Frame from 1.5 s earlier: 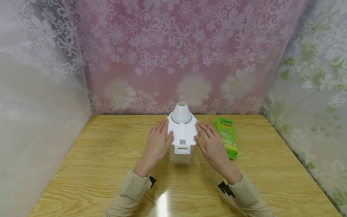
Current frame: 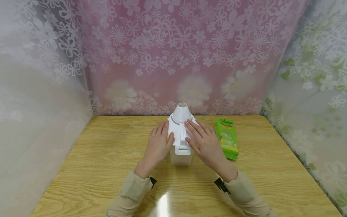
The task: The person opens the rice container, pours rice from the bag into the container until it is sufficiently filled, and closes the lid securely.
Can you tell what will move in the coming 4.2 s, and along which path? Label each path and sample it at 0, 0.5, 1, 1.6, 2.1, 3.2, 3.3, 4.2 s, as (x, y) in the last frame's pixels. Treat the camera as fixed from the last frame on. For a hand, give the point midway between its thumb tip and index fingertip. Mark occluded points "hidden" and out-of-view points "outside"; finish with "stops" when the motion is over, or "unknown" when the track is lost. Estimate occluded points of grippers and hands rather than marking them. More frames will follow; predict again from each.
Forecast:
left hand: (174, 126) (174, 126) (174, 126) (170, 132) (173, 136) stops

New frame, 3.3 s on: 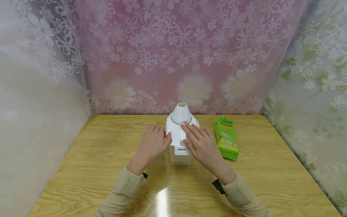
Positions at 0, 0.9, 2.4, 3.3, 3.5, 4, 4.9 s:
left hand: (170, 136) (170, 136) (179, 130) stops
right hand: (186, 134) (186, 133) (188, 134) (202, 131) (201, 132) stops

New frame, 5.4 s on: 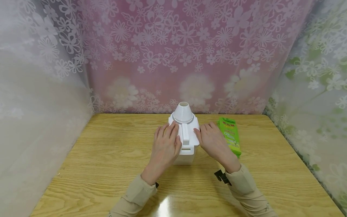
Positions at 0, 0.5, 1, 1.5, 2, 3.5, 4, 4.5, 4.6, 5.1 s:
left hand: (181, 130) (182, 130) (182, 130) (182, 131) (189, 135) (188, 136) (182, 132) (176, 124) stops
right hand: (202, 132) (202, 133) (202, 132) (202, 127) (199, 116) (203, 117) (204, 120) (208, 127) (208, 129) (207, 125)

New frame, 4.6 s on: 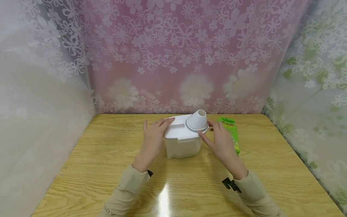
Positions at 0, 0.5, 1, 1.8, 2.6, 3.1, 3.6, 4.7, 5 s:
left hand: (175, 123) (173, 124) (172, 124) (170, 134) (170, 132) (170, 131) (172, 126) stops
right hand: (207, 128) (206, 124) (205, 126) (206, 126) (205, 127) (206, 127) (209, 128) (212, 135) (211, 134)

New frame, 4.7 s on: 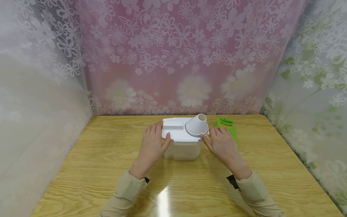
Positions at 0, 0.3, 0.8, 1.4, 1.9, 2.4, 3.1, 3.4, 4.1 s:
white plastic rice container with spouted lid: (184, 137) (184, 137) (184, 137) (184, 137) (183, 136) (181, 130) (180, 122) (180, 119) (179, 117)
left hand: (169, 127) (169, 127) (170, 128) (170, 133) (170, 133) (169, 127) (169, 118) (169, 115) (168, 112)
right hand: (210, 136) (210, 136) (209, 136) (206, 135) (202, 134) (200, 129) (198, 120) (198, 117) (197, 114)

